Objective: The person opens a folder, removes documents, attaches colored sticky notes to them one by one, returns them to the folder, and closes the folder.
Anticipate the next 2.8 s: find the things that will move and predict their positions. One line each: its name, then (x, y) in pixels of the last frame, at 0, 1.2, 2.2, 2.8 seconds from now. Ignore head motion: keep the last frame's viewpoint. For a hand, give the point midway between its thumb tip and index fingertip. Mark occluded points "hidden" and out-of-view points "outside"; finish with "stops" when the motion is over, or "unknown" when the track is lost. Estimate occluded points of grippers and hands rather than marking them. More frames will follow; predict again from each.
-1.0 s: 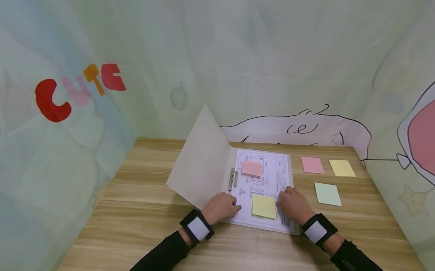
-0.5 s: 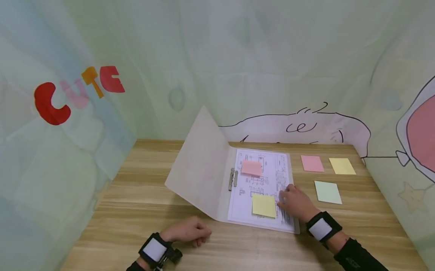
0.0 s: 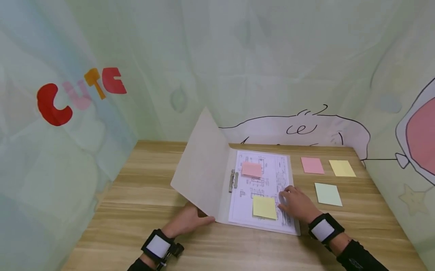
white folder: (231, 181) (261, 184) (259, 186) (259, 188)
left hand: (205, 205) (237, 208) (239, 207) (234, 200)

